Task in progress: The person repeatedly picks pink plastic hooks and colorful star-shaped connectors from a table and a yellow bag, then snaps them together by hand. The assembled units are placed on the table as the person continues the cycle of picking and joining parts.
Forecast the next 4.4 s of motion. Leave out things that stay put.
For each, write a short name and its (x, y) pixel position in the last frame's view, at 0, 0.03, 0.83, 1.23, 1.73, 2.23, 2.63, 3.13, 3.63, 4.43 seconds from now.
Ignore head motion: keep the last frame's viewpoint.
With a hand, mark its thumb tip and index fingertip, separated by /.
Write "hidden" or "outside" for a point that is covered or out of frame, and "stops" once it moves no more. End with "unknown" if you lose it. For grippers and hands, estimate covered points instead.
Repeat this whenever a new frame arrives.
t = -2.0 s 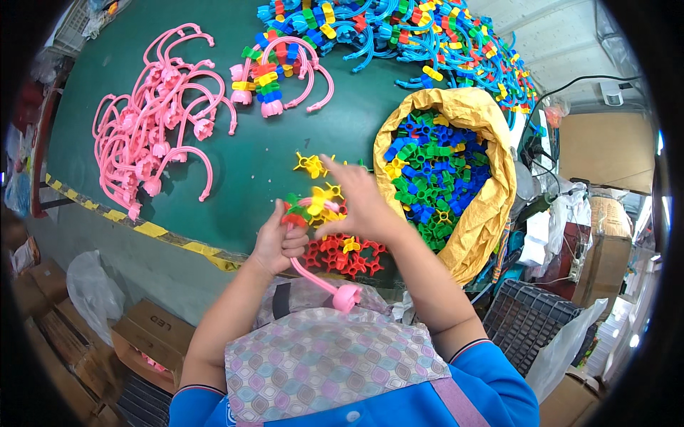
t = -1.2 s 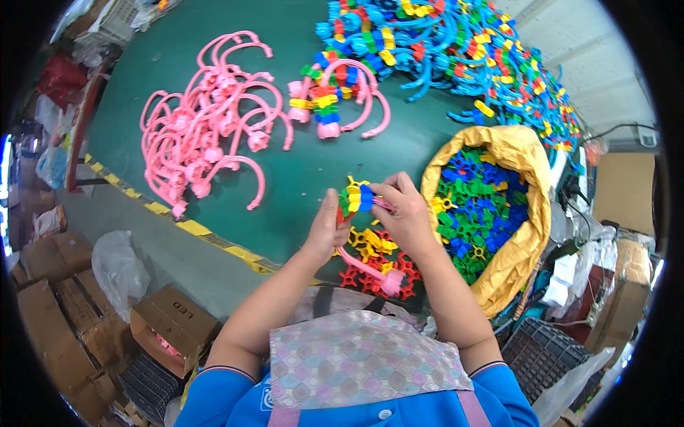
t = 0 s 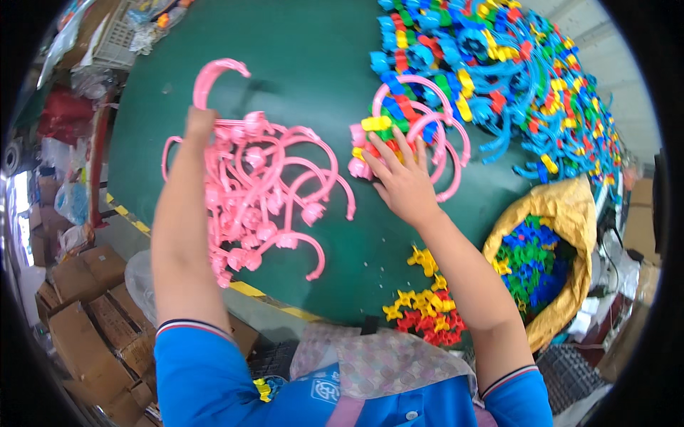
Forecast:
pink plastic hook: (203, 88) (199, 83) (308, 234) (306, 234) (283, 260) (317, 281) (332, 285) (371, 303) (361, 297) (360, 295)
pink plastic hook: (206, 83) (203, 79) (320, 234) (318, 235) (314, 261) stops
pink plastic hook: (200, 83) (196, 80) (333, 256) (331, 259) (348, 302) stops
yellow star connector: hidden hidden (416, 247) (416, 247) (416, 247) (410, 259) (405, 270) (398, 283) (367, 288) (364, 283)
blue star connector: hidden hidden hidden (486, 239) (419, 228) (414, 238) (410, 246) (409, 289) (374, 279) (369, 274)
left hand: (216, 114)/(203, 110) (211, 113)/(201, 110) (308, 252)/(300, 233) (311, 251)/(303, 233) (293, 269)/(298, 262) (317, 285)/(330, 281) (332, 287)/(344, 287) (376, 296)/(385, 302) (363, 295)/(370, 303) (364, 294)/(373, 298)
right hand: (379, 183)/(368, 155) (379, 186)/(368, 154) (513, 238)/(537, 221) (489, 261)/(498, 246) (450, 262)/(454, 247) (395, 269)/(391, 258) (412, 250)/(414, 239) (398, 297)/(405, 283) (457, 274)/(453, 262) (466, 280)/(471, 270)

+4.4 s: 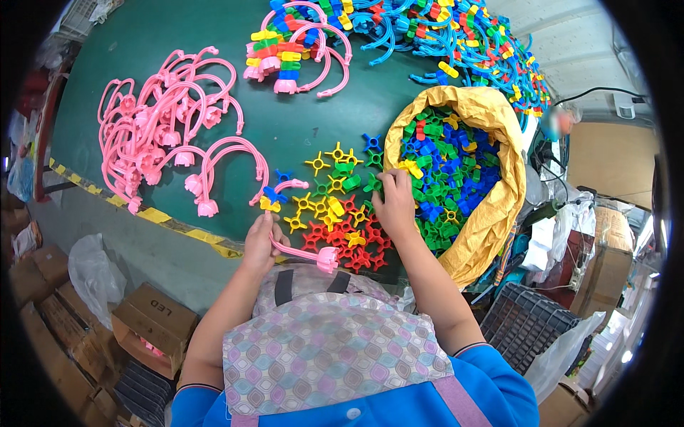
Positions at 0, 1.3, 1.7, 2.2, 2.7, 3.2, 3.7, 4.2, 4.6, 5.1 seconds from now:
pink plastic hook: (267, 221) (260, 45) (287, 56) stops
pink plastic hook: (210, 168) (210, 168) (200, 178) (220, 210) (261, 218) (273, 229) (261, 232) (270, 221) (234, 95) hidden
pink plastic hook: (224, 142) (224, 142) (224, 142) (224, 142) (224, 142) (224, 142) (224, 142) (224, 142) (213, 147) (196, 167)
yellow star connector: (269, 205) (277, 90) (269, 94) stops
blue star connector: (274, 194) (272, 79) (284, 67) stops
green star connector: hidden (301, 5) (320, 48) (320, 48) (320, 48) (320, 48) (320, 48) (320, 48) hidden hidden
green star connector: hidden hidden hidden hidden (313, 188) (298, 194) (262, 217) (272, 210) (239, 140) hidden
blue star connector: (284, 177) (284, 177) (284, 177) (300, 184) (317, 190) (306, 197) (262, 208) (274, 200) (230, 127) hidden
yellow star connector: hidden hidden (318, 164) (287, 184) (326, 193) (317, 206) (286, 190) (282, 189) (233, 115) hidden
red star connector: hidden hidden hidden hidden hidden hidden hidden (288, 182) (288, 68) hidden
left hand: (266, 211)/(278, 218) (227, 174)/(205, 155) (209, 184)/(200, 176) (217, 208)/(233, 206) (259, 213)/(274, 218) (275, 220)/(282, 233) (257, 221)/(267, 231) (269, 213)/(281, 226) (235, 179)/(221, 151) (219, 182)/(220, 171)
right hand: (378, 193)/(380, 178) (315, 17)/outside (345, 163)/(339, 149) (293, 187)/(290, 176) (326, 192)/(324, 184) (295, 212)/(309, 199) (322, 234)/(326, 230) (296, 190)/(296, 174) (297, 81)/(302, 64) (359, 180)/(360, 161)

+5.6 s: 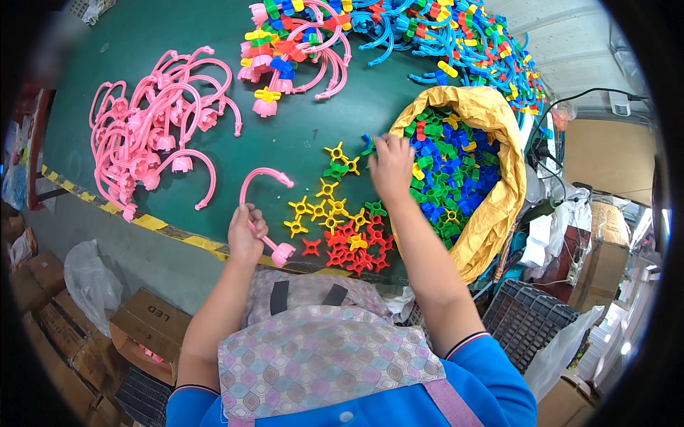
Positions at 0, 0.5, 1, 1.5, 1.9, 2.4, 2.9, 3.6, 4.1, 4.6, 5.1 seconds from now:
pink plastic hook: (244, 201) (275, 199) (268, 210) (253, 230) (246, 234) (241, 215) (302, 3) (310, 5) stops
pink plastic hook: (182, 153) (182, 153) (182, 153) (182, 153) (182, 153) (182, 153) (189, 152) (232, 208) (216, 200) stops
blue star connector: (369, 144) (335, 175) (324, 187) (252, 217) (245, 224) (243, 202) (254, 32) (260, 24) stops
green star connector: hidden (345, 183) (335, 195) (257, 202) (250, 212) (245, 188) (262, 23) (272, 19) stops
yellow star connector: hidden hidden hidden hidden hidden (281, 166) (271, 15) (283, 16) stops
red star connector: (311, 247) (311, 247) (311, 247) (309, 247) (300, 222) (286, 179) (285, 2) hidden hidden hidden hidden
blue star connector: hidden hidden hidden hidden hidden hidden hidden hidden (393, 159) (391, 171) (388, 185)
left hand: (240, 202)/(251, 205) (268, 201)/(280, 202) (260, 209)/(273, 209) (242, 224)/(252, 228) (238, 231)/(248, 233) (235, 210)/(247, 214) (226, 184)/(213, 173) (221, 186)/(232, 186) (220, 201)/(214, 197) (219, 200)/(218, 204) (215, 197)/(217, 201)
right hand: (373, 156)/(375, 139) (338, 188)/(342, 168) (329, 201)/(332, 178) (311, 262)/(311, 241) (302, 229)/(299, 222) (280, 185)/(285, 163) (332, 31)/(366, 19) (367, 176)/(372, 156) (390, 171)/(396, 157) (412, 135)/(426, 130) (382, 184)/(387, 171)

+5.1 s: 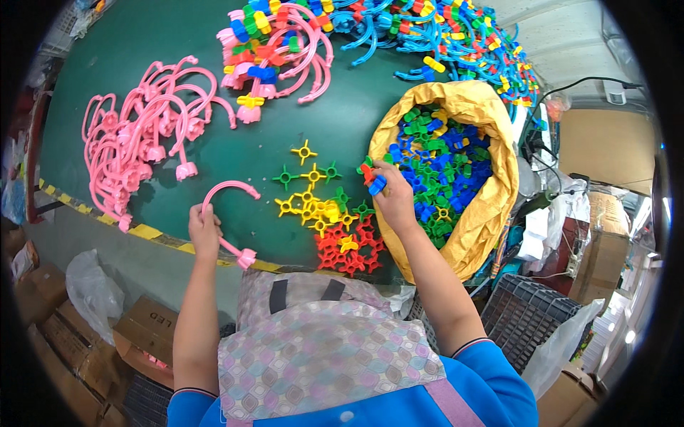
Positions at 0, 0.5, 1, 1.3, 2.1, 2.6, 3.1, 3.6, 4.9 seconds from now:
pink plastic hook: (289, 9) (289, 9) (289, 9) (289, 9) (289, 9) (289, 9) (289, 9) outside hidden
pink plastic hook: (205, 210) (270, 211) (272, 216) (281, 225) (255, 222) (248, 205) (301, 81) (299, 37) (287, 70)
blue star connector: (240, 31) (240, 31) (240, 31) (240, 31) (240, 31) (240, 31) (240, 31) outside hidden
red star connector: (368, 174) (327, 188) (324, 187) (316, 193) (254, 215) (252, 190) hidden hidden (314, 94)
blue star connector: (377, 185) (347, 198) (345, 203) (337, 211) (257, 204) (263, 179) hidden hidden (306, 89)
yellow star connector: hidden hidden hidden hidden hidden (275, 170) hidden hidden (299, 83)
green star connector: (366, 164) (338, 172) (338, 172) (338, 172) (307, 172) (288, 172) hidden hidden hidden
left hand: (207, 204)/(210, 208) (269, 207)/(280, 210) (269, 213)/(280, 216) (285, 216)/(293, 221) (252, 218)/(261, 223) (261, 199)/(254, 194) (282, 120)/(267, 74) (283, 52)/(270, 21) (98, 179)/(105, 172)
right hand: (371, 184)/(375, 171) (321, 201)/(328, 180) (325, 200)/(331, 180) (317, 205)/(326, 183) (318, 182)/(310, 168) (288, 184)/(284, 155) (302, 108)/(305, 55) (293, 47)/(302, 6) (339, 189)/(336, 164)

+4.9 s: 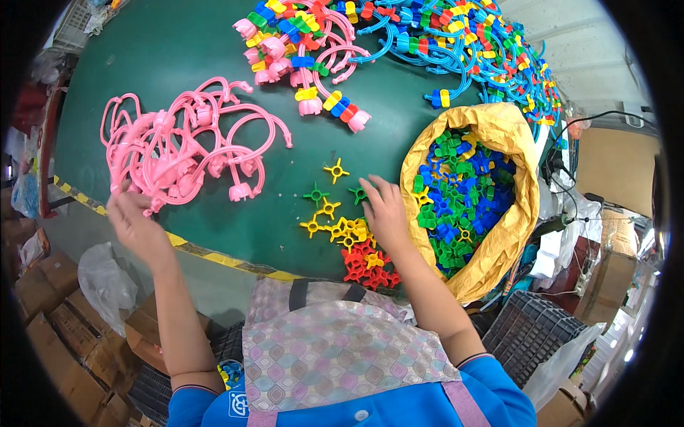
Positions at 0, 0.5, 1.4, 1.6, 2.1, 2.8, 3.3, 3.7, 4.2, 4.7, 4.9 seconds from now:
blue star connector: hidden hidden hidden hidden hidden hidden (416, 202) (384, 215) (385, 194) (373, 186) (368, 189)
left hand: (122, 195)/(129, 186) (228, 184)/(206, 167) (292, 244)/(290, 205) (282, 301)/(290, 261) (301, 248)/(303, 210) (339, 264)/(343, 229) (309, 210)/(293, 179) (244, 165)/(235, 155) (245, 150)/(242, 137) (252, 104)/(261, 86) (245, 98)/(248, 90)
right hand: (367, 206)/(366, 182) (316, 220)/(318, 197) (290, 215)/(306, 181) (288, 310)/(285, 284) (348, 253)/(361, 236) (364, 268)/(382, 243) (402, 214)/(412, 191) (375, 222)/(386, 193) (378, 202)/(380, 183) (367, 196)/(374, 182) (366, 199)/(370, 183)

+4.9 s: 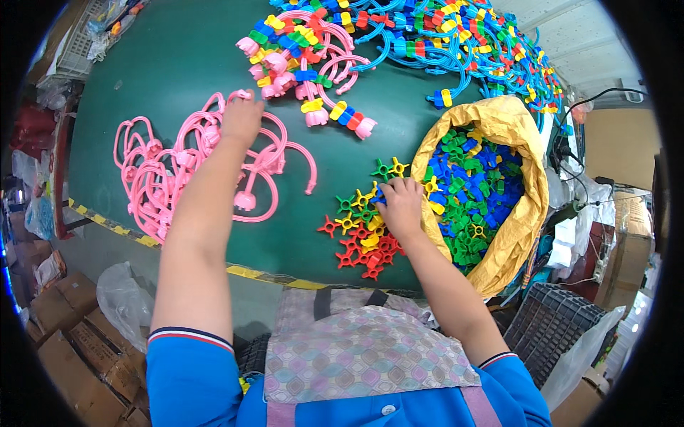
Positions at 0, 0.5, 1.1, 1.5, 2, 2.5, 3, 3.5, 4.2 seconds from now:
pink plastic hook: (230, 105) (195, 140) (287, 221) (293, 233) (279, 243) (283, 230) (339, 99) stops
pink plastic hook: hidden hidden (289, 292) (289, 292) (289, 292) (289, 292) (286, 281) (275, 278) (288, 257)
tangle of pink hooks: (198, 165) (195, 175) (183, 177) stops
green star connector: hidden hidden (365, 186) (347, 202) (280, 229) (281, 218) (350, 139) stops
yellow star connector: hidden (385, 179) (375, 192) (359, 211) (283, 217) (283, 207) (346, 131) stops
blue star connector: (381, 193) (393, 188) (386, 201) (371, 221) (296, 204) (291, 192) (344, 117) stops
red star connector: (328, 225) (328, 225) (328, 225) (328, 225) (331, 222) (305, 192) (341, 90) stops
left hand: (255, 113)/(257, 106) (205, 153)/(218, 155) (279, 217)/(299, 227) (286, 226)/(302, 237) (268, 233)/(280, 243) (276, 224)/(293, 227) (306, 284)/(296, 273) (290, 285)/(290, 278) (283, 250)/(294, 256)
right hand: (379, 203)/(383, 187) (385, 190)/(394, 177) (360, 204)/(368, 188) (352, 218)/(352, 200) (328, 236)/(336, 216) (316, 204)/(314, 180) (360, 150)/(366, 127) (338, 215)/(335, 206) (353, 242)/(351, 233)

